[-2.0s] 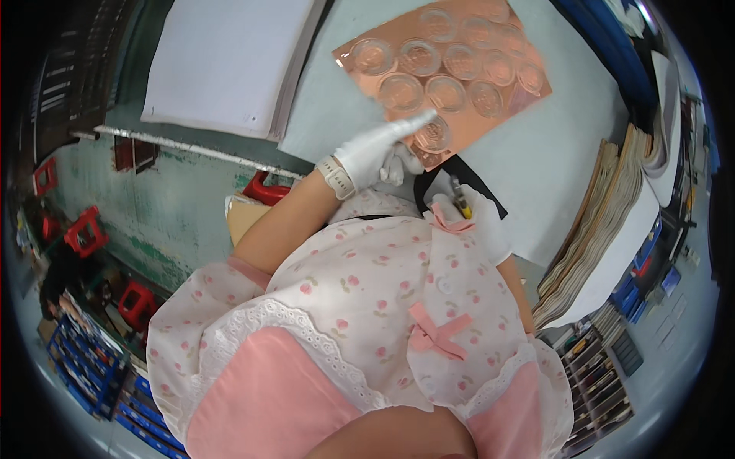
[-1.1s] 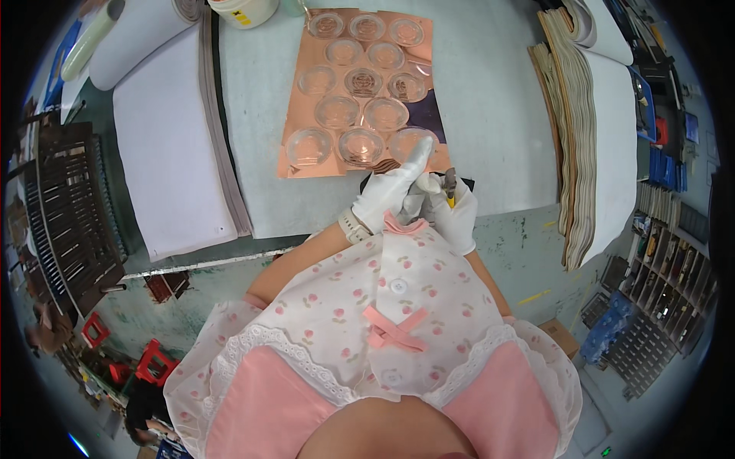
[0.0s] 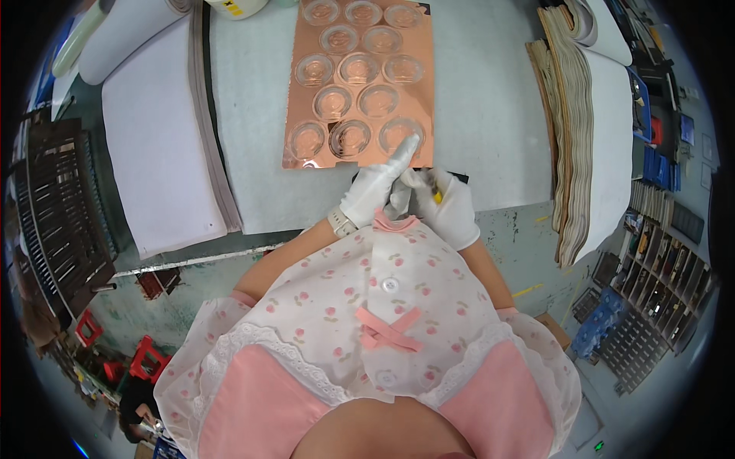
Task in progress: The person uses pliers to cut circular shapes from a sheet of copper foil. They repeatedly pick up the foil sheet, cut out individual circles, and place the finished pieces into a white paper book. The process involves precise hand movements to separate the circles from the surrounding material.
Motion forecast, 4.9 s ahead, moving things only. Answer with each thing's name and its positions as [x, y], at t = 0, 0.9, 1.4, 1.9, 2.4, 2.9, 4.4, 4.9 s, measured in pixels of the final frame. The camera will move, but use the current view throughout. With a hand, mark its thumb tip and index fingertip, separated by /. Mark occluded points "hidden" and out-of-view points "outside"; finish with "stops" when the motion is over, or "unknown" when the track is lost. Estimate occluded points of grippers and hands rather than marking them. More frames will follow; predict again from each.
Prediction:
embossed copper foil sheet: [359, 72] [368, 74] [363, 76] [361, 74] [359, 73] [360, 66] [246, 32] [103, 225]
yellow-handled cutting pliers: [433, 186] [442, 160] [425, 176] [431, 166] [413, 183] [431, 178] [466, 45] [235, 73]
left hand: [405, 147]/[414, 180] [391, 151]/[411, 150] [392, 173]/[399, 135] [393, 164]/[404, 139] [386, 179]/[396, 129] [372, 125]/[375, 172] [221, 175]/[257, 171] [113, 274]/[105, 268]
right hand: [420, 184]/[426, 179] [419, 170]/[421, 176] [409, 172]/[414, 180] [410, 179]/[419, 188] [407, 194]/[411, 191] [415, 179]/[422, 187] [389, 47]/[403, 56] [205, 105]/[213, 105]

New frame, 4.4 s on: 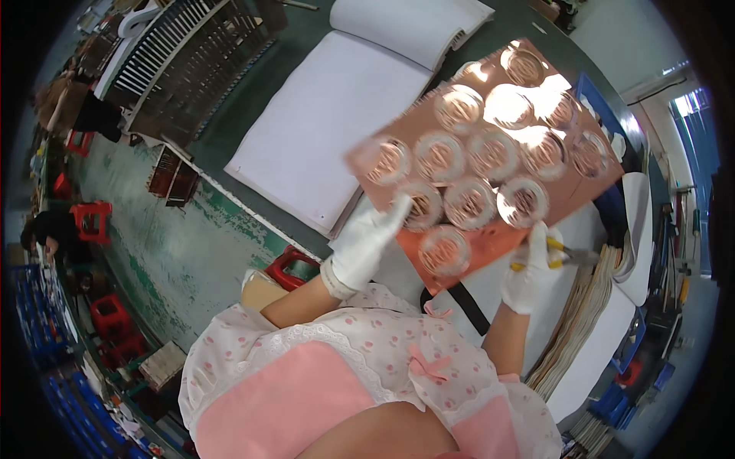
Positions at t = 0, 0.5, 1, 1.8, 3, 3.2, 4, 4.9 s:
embossed copper foil sheet: [491, 155] [274, 122] [305, 130] [327, 113] [326, 107] [329, 106] [331, 108] [328, 116]
yellow-handled cutting pliers: [566, 254] [447, 156] [445, 203] [353, 195] [421, 201] stops
left hand: [406, 208]/[413, 225] [233, 158]/[229, 145] [289, 202]/[268, 177] [247, 146]/[243, 144] [391, 133]/[383, 100] [395, 121]/[376, 96] [397, 123]/[399, 90] [332, 169]/[302, 141]
right hand: [535, 228]/[536, 237] [413, 151]/[412, 155] [423, 207]/[423, 209] [342, 201]/[352, 208] [407, 209]/[397, 215] [406, 209]/[396, 214] [407, 209]/[396, 214] [414, 203]/[398, 210]

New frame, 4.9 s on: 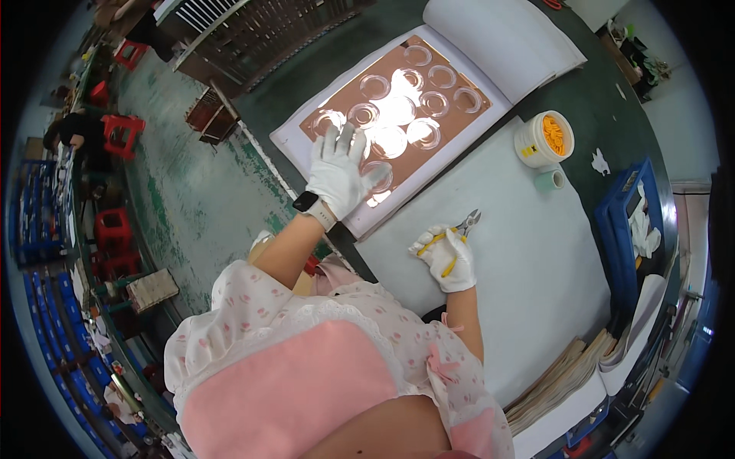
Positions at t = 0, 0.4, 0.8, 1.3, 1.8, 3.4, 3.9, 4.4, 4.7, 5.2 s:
yellow-handled cutting pliers: [461, 229] [463, 229] [545, 371] outside outside hidden hidden [561, 452] [508, 450] [520, 457]
embossed copper foil sheet: hidden hidden hidden hidden hidden [575, 456] [575, 456] [575, 456] [575, 434] [579, 444]
large white paper page: [563, 415] [563, 415] [563, 415] [563, 415] [551, 425] [563, 420] [651, 336] [638, 330] stops
left hand: [382, 168]/[361, 130] [335, 135]/[316, 107] [339, 115]/[331, 99] [377, 117]/[372, 100] [391, 131]/[389, 120] [388, 142]/[388, 133] [385, 136]/[387, 126] [391, 133]/[393, 111] [420, 141]/[427, 124] [401, 150]/[404, 135]
right hand: [452, 231]/[434, 231] [458, 231]/[440, 233] [549, 358]/[541, 357] [501, 453]/outside outside outside [694, 270]/[697, 271] [565, 453]/[563, 454] [521, 455]/[519, 453] [535, 457]/[534, 457]

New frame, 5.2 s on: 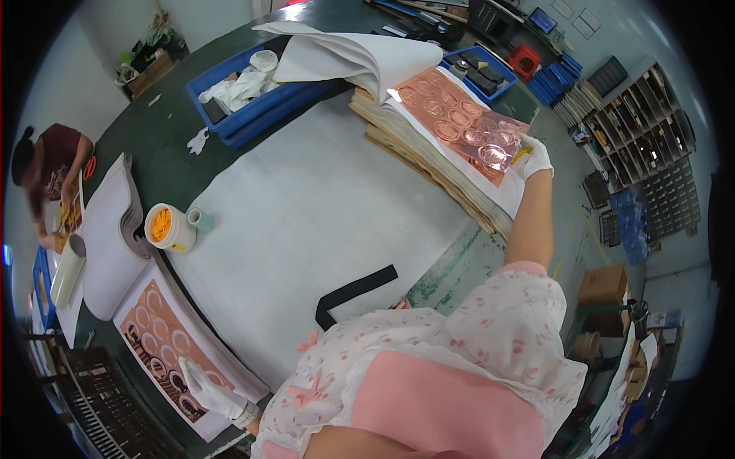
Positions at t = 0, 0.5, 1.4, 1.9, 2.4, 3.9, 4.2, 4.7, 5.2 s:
yellow-handled cutting pliers: [521, 154] [585, 63] [366, 166] [371, 171] [354, 205] [358, 271] [361, 261] [332, 299] [308, 308]
embossed copper foil sheet: [461, 120] [312, 175] [269, 272] [269, 276] [249, 288] [239, 258] [274, 219] [290, 215] [295, 216]
left hand: [190, 368]/[183, 360] [245, 338]/[236, 322] [217, 321]/[217, 302] [224, 328]/[202, 310] [219, 337]/[183, 323] [210, 290]/[212, 268] [241, 229]/[250, 215] [266, 276]/[284, 275] [278, 280]/[289, 297]
right hand: [520, 134]/[520, 136] [550, 65]/[552, 60] [344, 182]/[355, 175] [350, 185]/[359, 181] [334, 211]/[336, 212] [332, 290]/[344, 285] [340, 279]/[345, 273] [328, 317]/[333, 315] [303, 326]/[317, 325]

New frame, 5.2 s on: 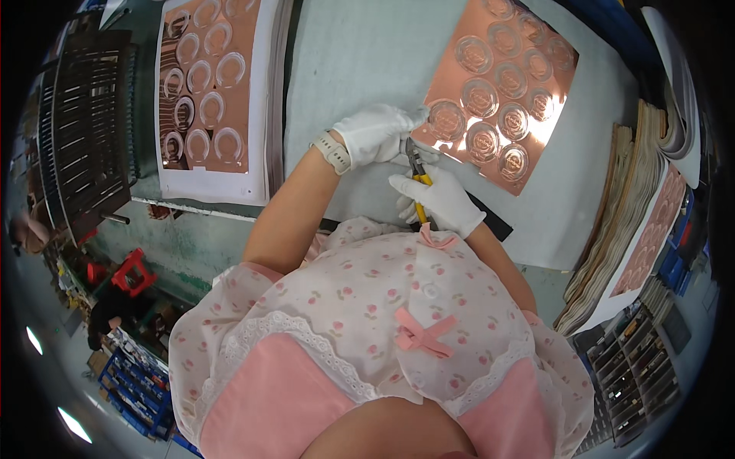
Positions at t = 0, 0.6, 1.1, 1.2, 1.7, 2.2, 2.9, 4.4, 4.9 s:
yellow-handled cutting pliers: [418, 170] [420, 163] [420, 163] [420, 163] [417, 175] [510, 223] [563, 120] outside [553, 156]
embossed copper foil sheet: [506, 84] [508, 81] [508, 82] [508, 82] [509, 85] [484, 82] [467, 71] [465, 76] [474, 94]
left hand: [425, 114]/[413, 138] [421, 119]/[423, 122] [424, 120]/[426, 122] [423, 118]/[425, 121] [428, 114]/[426, 126] [371, 97]/[373, 117] [507, 126]/[511, 86] [479, 36]/outside [408, 83]/[404, 77]
right hand: [394, 182]/[402, 190] [398, 169]/[403, 179] [401, 165]/[405, 179] [399, 165]/[408, 180] [393, 179]/[406, 194] [492, 218]/[490, 230] [557, 109]/[560, 102] outside [565, 140]/[546, 132]

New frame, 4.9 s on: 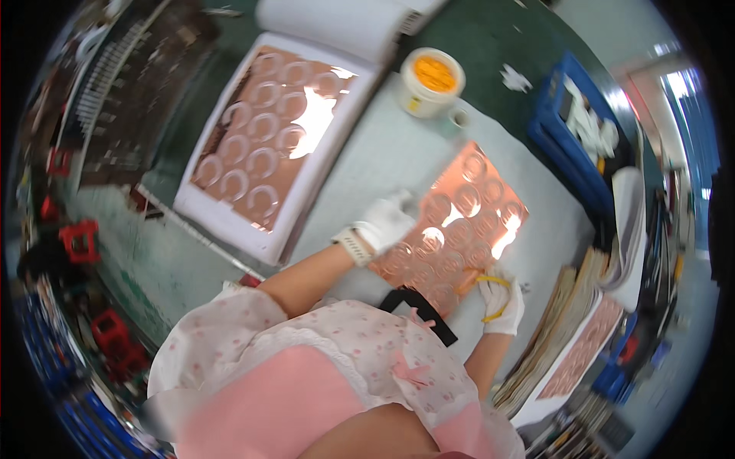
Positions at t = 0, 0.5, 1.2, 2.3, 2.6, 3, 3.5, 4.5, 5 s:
yellow-handled cutting pliers: [504, 287] [491, 260] [343, 149] [412, 209] [421, 210] [424, 209] [441, 202] [440, 200] [437, 195]
embossed copper foil sheet: [457, 229] [448, 221] [271, 123] stops
large white paper page: [339, 21] [339, 21] [339, 21] outside outside outside outside outside [266, 9]
left hand: [414, 211]/[411, 204] [370, 239]/[382, 225] [216, 121]/[215, 131] [384, 16]/[364, 16] [395, 23]/[370, 19] [393, 17]/[373, 16] [395, 19]/[389, 11] [428, 6]/[421, 7] outside
right hand: [517, 276]/[504, 268] [495, 251]/[487, 247] [324, 146]/[324, 142] [393, 200]/[408, 213] [400, 200]/[414, 217] [404, 199]/[417, 213] [420, 187]/[423, 196] [421, 182]/[425, 193] [425, 183]/[427, 198]

